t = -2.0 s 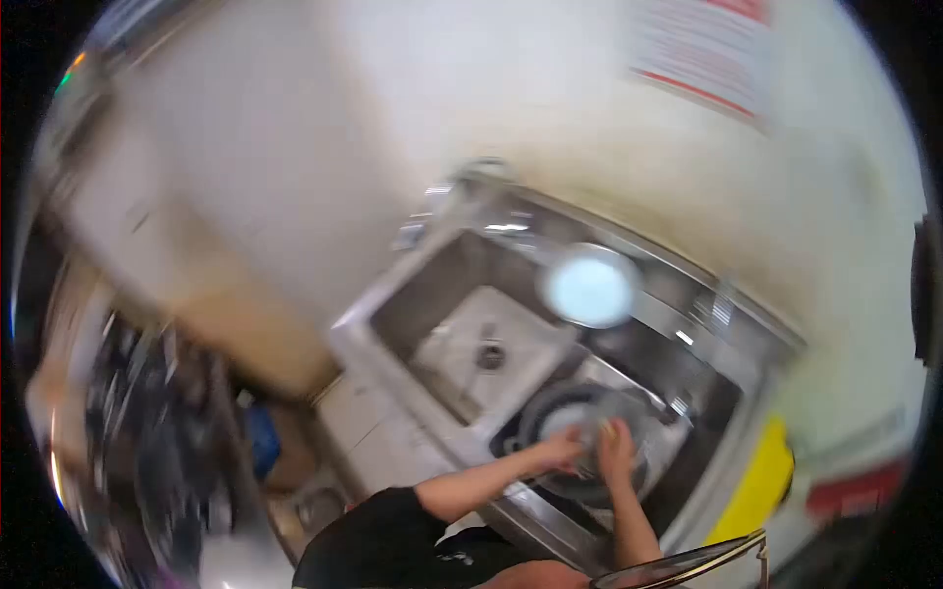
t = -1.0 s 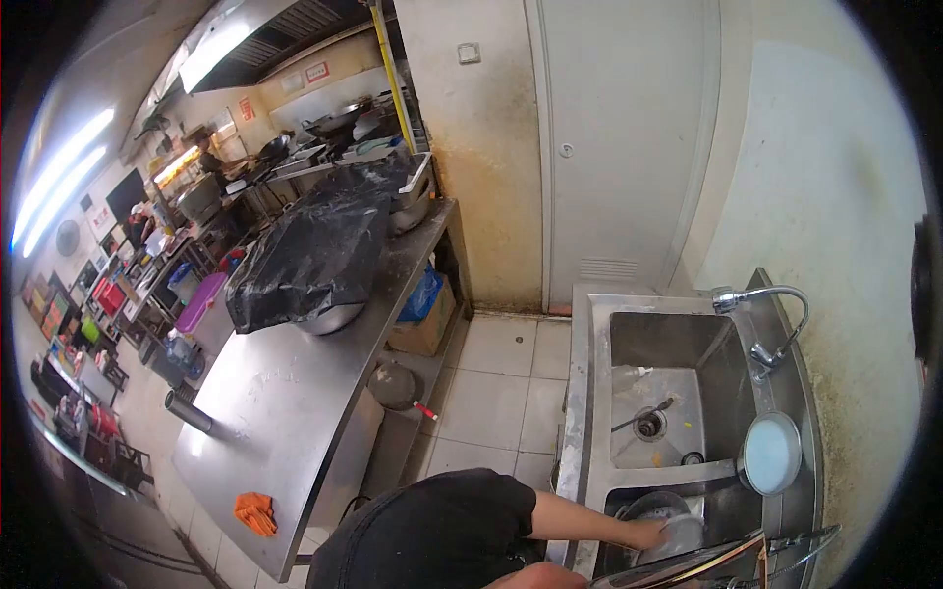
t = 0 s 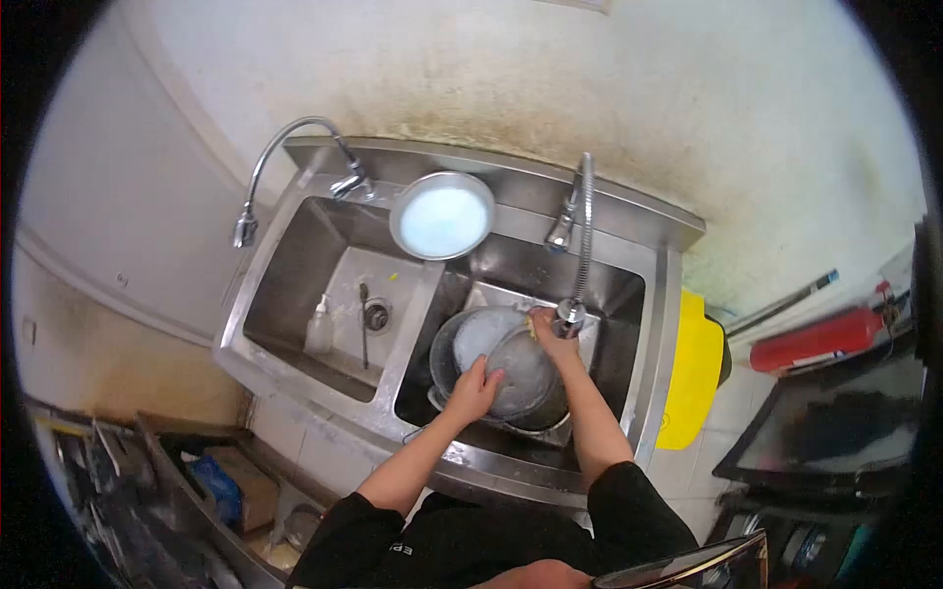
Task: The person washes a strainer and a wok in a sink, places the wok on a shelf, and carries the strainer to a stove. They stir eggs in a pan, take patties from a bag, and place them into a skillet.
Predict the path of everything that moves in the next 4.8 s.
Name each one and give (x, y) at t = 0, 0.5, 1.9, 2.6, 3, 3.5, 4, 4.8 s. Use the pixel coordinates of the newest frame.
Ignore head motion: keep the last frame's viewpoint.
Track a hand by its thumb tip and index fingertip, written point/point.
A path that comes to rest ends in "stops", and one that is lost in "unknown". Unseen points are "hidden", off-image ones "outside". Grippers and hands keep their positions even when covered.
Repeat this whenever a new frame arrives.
round mesh strainer with wire handle: (519, 374) (524, 374) (524, 369) (507, 361) (508, 364) (480, 380) (528, 388) (539, 374)
yellow-green sponge: (533, 324) hidden hidden (531, 365) (554, 341) (468, 290) (445, 220) (445, 220)
left hand: (502, 371)/(489, 367) (497, 347)/(504, 355) (486, 348)/(503, 350) (471, 344)/(495, 342) (462, 345)/(488, 342) (438, 355)/(457, 355) (490, 353)/(508, 359) (506, 340)/(528, 344)
right hand: (534, 313)/(538, 318) (529, 348)/(536, 350) (541, 365)/(548, 366) (548, 366)/(555, 368) (555, 352)/(561, 351) (471, 290)/(485, 288) (552, 342)/(546, 338) (543, 340)/(547, 316)

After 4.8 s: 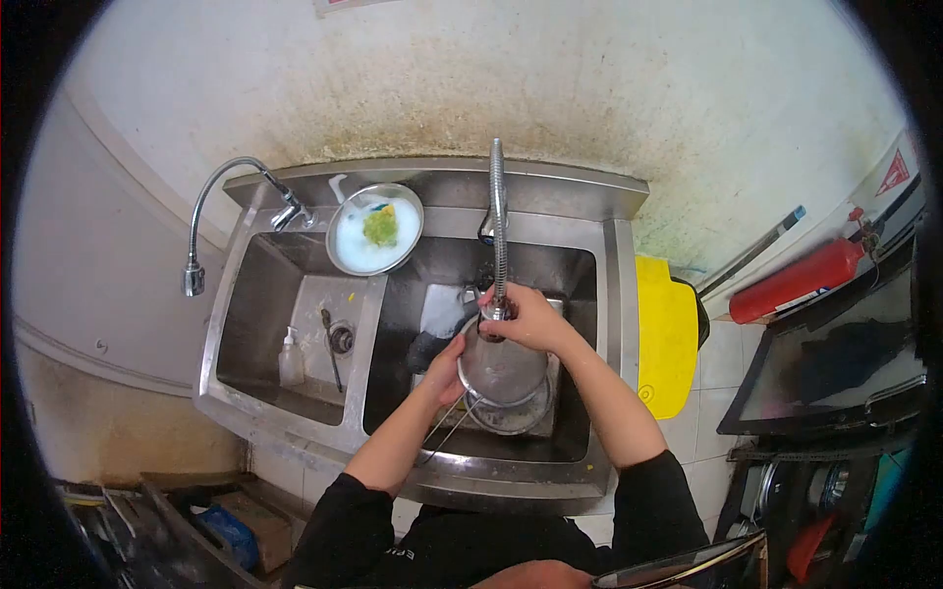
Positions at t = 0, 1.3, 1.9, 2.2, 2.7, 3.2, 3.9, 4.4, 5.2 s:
round mesh strainer with wire handle: (501, 362) (522, 391) (480, 390) (469, 387) (451, 380) (477, 389) (473, 378) (446, 368) (447, 355)
left hand: (460, 333)/(485, 334) (470, 333)/(495, 335) (415, 340)/(438, 331) (409, 346)/(432, 340) (382, 348)/(407, 352) (405, 341)/(425, 356) (452, 379)/(443, 342) (415, 381)/(401, 341) (428, 384)/(407, 341)
right hand: (486, 328)/(487, 302) (556, 437)/(550, 425) (461, 330)/(461, 318) (472, 334)/(476, 333) (470, 322)/(465, 327) (438, 343)/(447, 342) (478, 319)/(480, 326) (486, 339)/(483, 335) (478, 320)/(478, 330)

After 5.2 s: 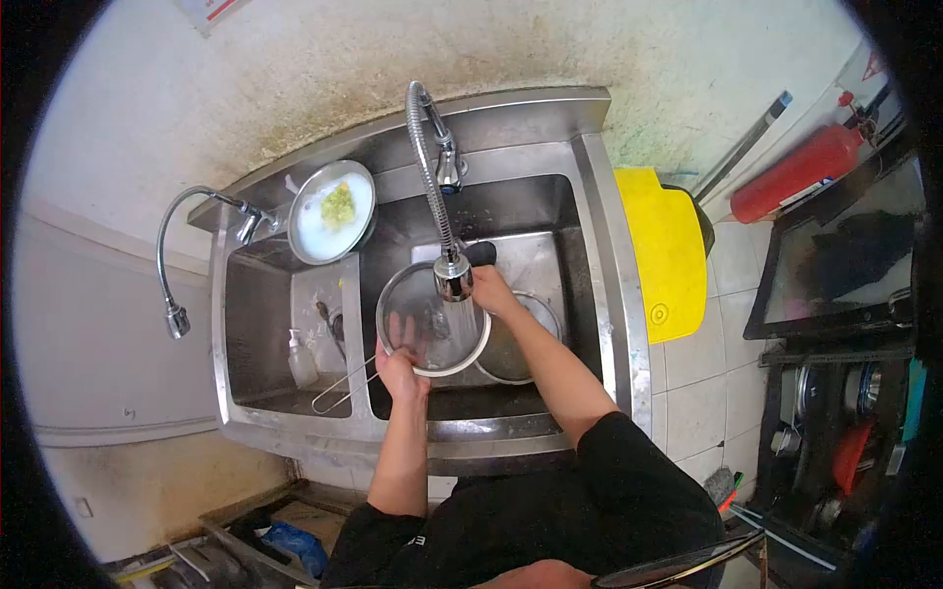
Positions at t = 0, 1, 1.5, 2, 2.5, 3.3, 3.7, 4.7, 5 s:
round mesh strainer with wire handle: (433, 320) (460, 307) (533, 332) (417, 355) (396, 376) (297, 511) outside hidden hidden
dark wok with scorched bottom: hidden hidden hidden hidden hidden hidden hidden (432, 361) (485, 357)
left hand: (417, 356)/(387, 317) (427, 321)/(415, 301) (489, 307)/(489, 295) (391, 353)/(386, 328) (409, 408)/(420, 398) (318, 520)/(298, 515) outside (465, 348)/(460, 348) (444, 342)/(445, 367)
right hand: (458, 275)/(463, 285) (475, 361)/(470, 322) (574, 305)/(569, 286) (447, 303)/(456, 305) (447, 307)/(442, 312) (455, 263)/(455, 240) (443, 298)/(444, 271) (462, 375)/(456, 366) (465, 303)/(463, 258)

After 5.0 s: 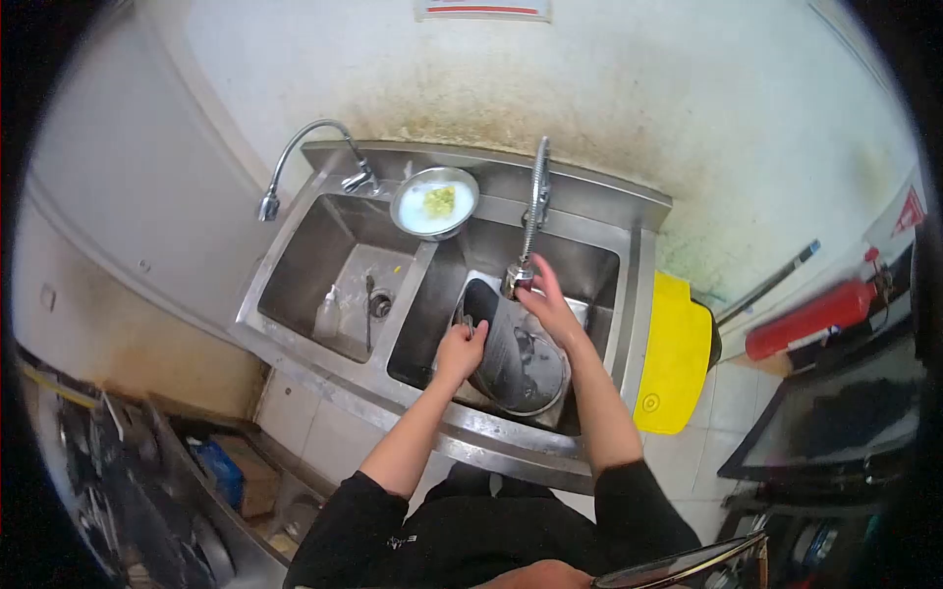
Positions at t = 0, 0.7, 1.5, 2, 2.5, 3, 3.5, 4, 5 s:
dark wok with scorched bottom: (508, 350) (478, 323) (489, 332) (505, 308) (492, 317) (486, 301) (492, 341) (464, 335) (487, 312)
flexible chrome spray faucet: (533, 218) (526, 203) (507, 191) (523, 192) (508, 187) (530, 211) (515, 196) (536, 212) (513, 192)
left hand: (484, 323)/(472, 347) (433, 262)/(434, 290) (422, 263)/(422, 279) (483, 289)/(468, 294) (440, 337)/(439, 335) (447, 316)/(436, 321) (436, 344)/(418, 354) (397, 328)/(375, 339) (469, 250)/(464, 272)
right hand: (517, 294)/(528, 264) (511, 272)/(515, 244) (476, 251)/(482, 225) (498, 250)/(502, 223) (485, 249)/(489, 225) (519, 285)/(511, 260) (502, 268)/(501, 244) (540, 287)/(533, 262) (494, 248)/(501, 224)

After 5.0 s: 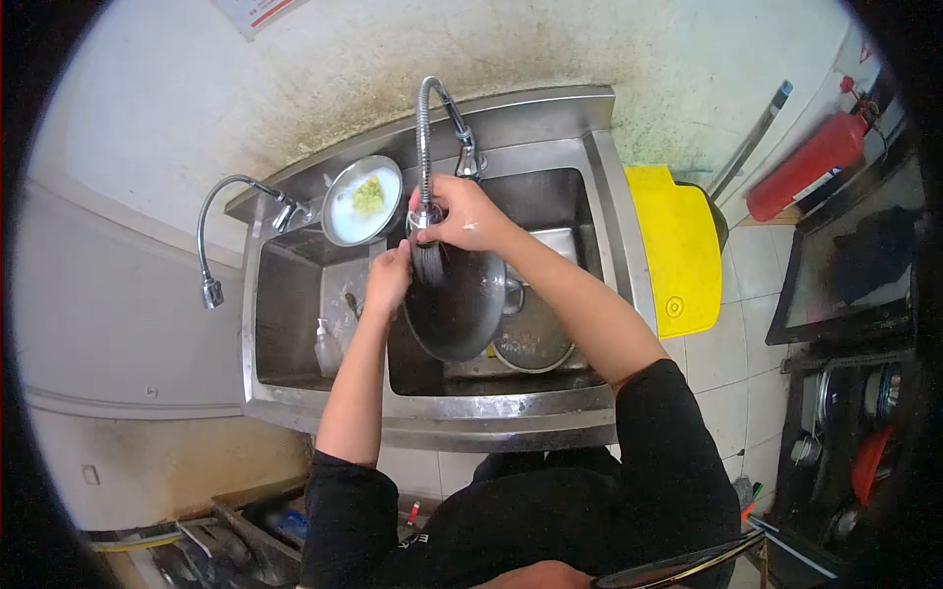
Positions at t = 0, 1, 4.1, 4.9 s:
dark wok with scorched bottom: (454, 299) (314, 277) (855, 394) (892, 391)
flexible chrome spray faucet: (424, 159) (471, 175) hidden hidden
left hand: (405, 244)/(411, 268) (236, 294)/(217, 327) (872, 366)/(867, 365) (878, 375)/(880, 378)
right hand: (421, 237)/(416, 207) (470, 289)/(469, 286) outside (782, 550)/(780, 552)

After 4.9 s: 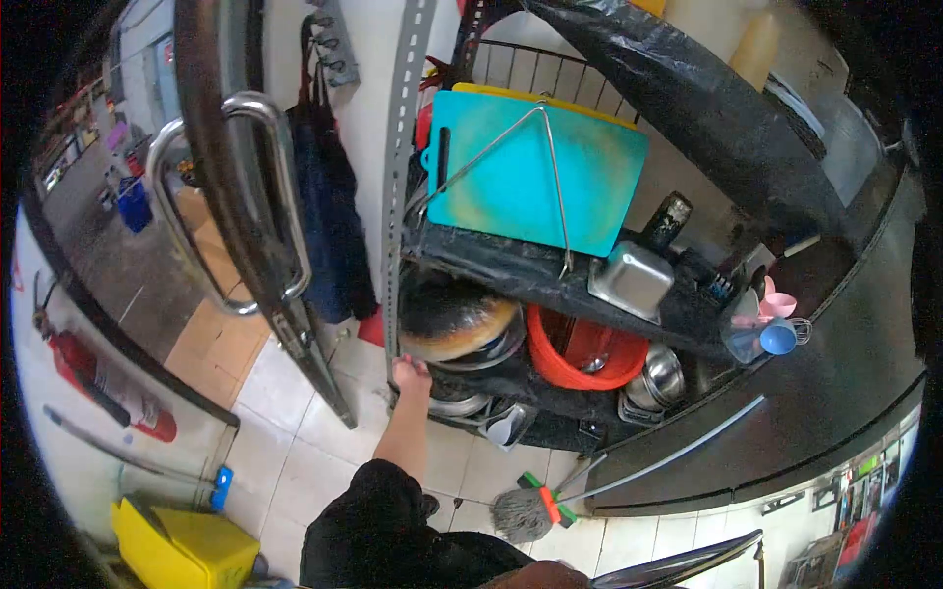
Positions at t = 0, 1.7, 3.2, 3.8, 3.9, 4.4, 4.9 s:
left hand: (396, 355)/(402, 355) (666, 545)/(664, 542) unknown
right hand: (559, 581)/(558, 585) outside unknown

